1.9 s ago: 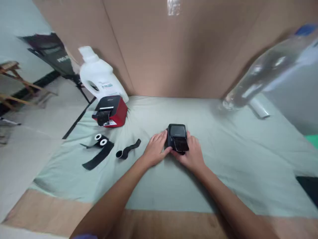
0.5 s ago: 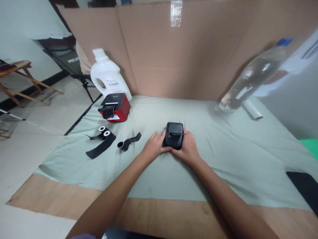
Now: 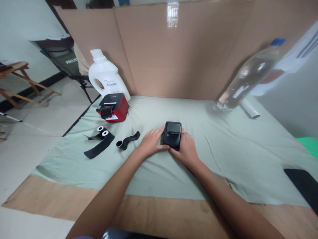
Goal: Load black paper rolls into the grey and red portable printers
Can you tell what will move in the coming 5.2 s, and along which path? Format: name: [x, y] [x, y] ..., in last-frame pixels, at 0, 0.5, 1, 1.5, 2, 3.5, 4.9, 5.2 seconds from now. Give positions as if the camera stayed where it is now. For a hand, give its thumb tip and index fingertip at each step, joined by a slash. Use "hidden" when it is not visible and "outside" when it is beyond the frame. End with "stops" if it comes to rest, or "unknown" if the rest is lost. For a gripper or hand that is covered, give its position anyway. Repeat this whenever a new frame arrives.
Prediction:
black paper roll with white core: hidden hidden hidden hidden hidden [176, 134] [107, 145] [110, 146]
left hand: [170, 147]/[166, 128] [172, 147]/[166, 129] [171, 147]/[166, 130] [171, 145]/[167, 126] [168, 135]/[163, 118] [173, 131]/[175, 126] [114, 144]/[107, 147] [97, 140]/[97, 142]

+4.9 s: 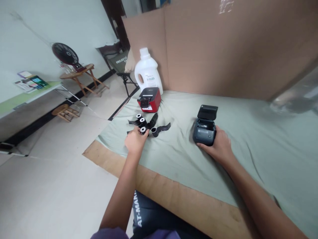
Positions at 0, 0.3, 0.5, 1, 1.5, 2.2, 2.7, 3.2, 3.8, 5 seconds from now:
grey portable printer: [205, 130] [206, 130] [206, 129] [209, 123] [209, 123] [207, 128] [208, 128] [206, 127] [205, 128] [203, 132]
black paper roll with wide tail: [143, 121] [143, 121] [142, 119] [150, 108] [204, 132] [206, 124] [206, 124] [206, 125] [206, 129] hidden
left hand: [148, 130]/[142, 132] [138, 123]/[137, 125] [144, 117]/[141, 120] [153, 111]/[152, 105] [206, 135]/[200, 126] [208, 143]/[202, 132] [208, 143]/[202, 133] [207, 143]/[203, 135] [205, 145]/[207, 146] [203, 150]/[205, 152]
right hand: [198, 142]/[211, 126] [198, 142]/[211, 126] [199, 142]/[211, 126] [209, 138]/[228, 119] [209, 132]/[206, 132] [209, 123]/[210, 119] [209, 123]/[211, 120] [208, 125]/[206, 122] [206, 124]/[211, 116] [209, 128]/[208, 127]

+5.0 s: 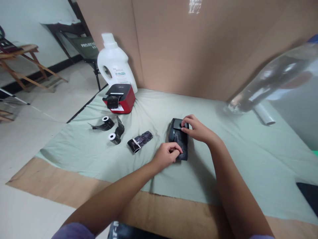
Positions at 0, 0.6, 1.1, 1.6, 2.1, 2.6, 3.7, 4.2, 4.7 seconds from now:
grey portable printer: [178, 134] [178, 133] [177, 134] [176, 135] [177, 133] [176, 133] [256, 132] [259, 132] [259, 132]
nearly empty black paper roll: [134, 145] [134, 145] [134, 145] [134, 145] [134, 145] [134, 145] [134, 145] [134, 144] [108, 153]
left hand: [178, 152]/[181, 154] [179, 151]/[182, 154] [179, 152]/[182, 154] [179, 151]/[182, 153] [179, 151]/[183, 153] [179, 151]/[184, 153] [186, 162]/[194, 151] [135, 147]/[135, 138] [110, 146]/[113, 149]
right hand: [183, 129]/[182, 128] [180, 127]/[182, 120] [178, 126]/[179, 119] [179, 127]/[178, 119] [176, 126]/[178, 118] [173, 127]/[177, 122] [249, 128]/[260, 120] [218, 132]/[220, 124] [221, 132]/[221, 128]

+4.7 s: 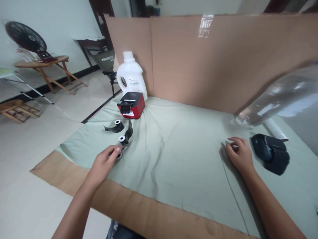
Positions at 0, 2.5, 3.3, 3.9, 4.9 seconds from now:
red portable printer: [132, 106] [172, 107] [191, 134] stops
nearly empty black paper roll: [118, 153] [109, 145] stops
left hand: [120, 148]/[122, 150] [163, 106]/[163, 111] [180, 134]/[181, 129] [179, 133]/[173, 136] [179, 132]/[177, 134]
right hand: [227, 144]/[227, 140] [168, 115]/[185, 98] [186, 146]/[206, 131] stops

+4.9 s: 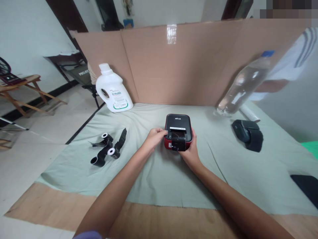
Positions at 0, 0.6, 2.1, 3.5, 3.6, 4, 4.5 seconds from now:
left hand: [167, 132]/[164, 135] [168, 133]/[164, 134] [168, 133]/[164, 135] [170, 133]/[162, 135] [170, 133]/[162, 135] [177, 126]/[177, 127] [178, 130]/[180, 129]

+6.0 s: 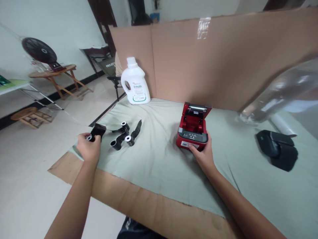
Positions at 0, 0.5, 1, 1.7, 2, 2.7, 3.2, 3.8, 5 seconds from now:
black paper roll with white core: [130, 140] [130, 140] [130, 140] [151, 119] [181, 119] [197, 124] [192, 129] [192, 129] hidden
small black paper roll: [92, 137] [101, 138] [105, 140] stops
left hand: [98, 136]/[91, 136] [106, 137]/[101, 134] [110, 139]/[106, 134] [153, 114]/[152, 107] [187, 94]/[194, 113] [191, 108]/[194, 118] [196, 159]/[203, 145] [191, 144]/[192, 138] [190, 144]/[186, 148]
right hand: [189, 144]/[204, 129] [189, 144]/[204, 129] [189, 144]/[204, 129] [201, 137]/[217, 121] [207, 116]/[201, 109] [202, 125]/[197, 123] [197, 127]/[193, 126] [193, 125]/[191, 125] [208, 131]/[204, 127]

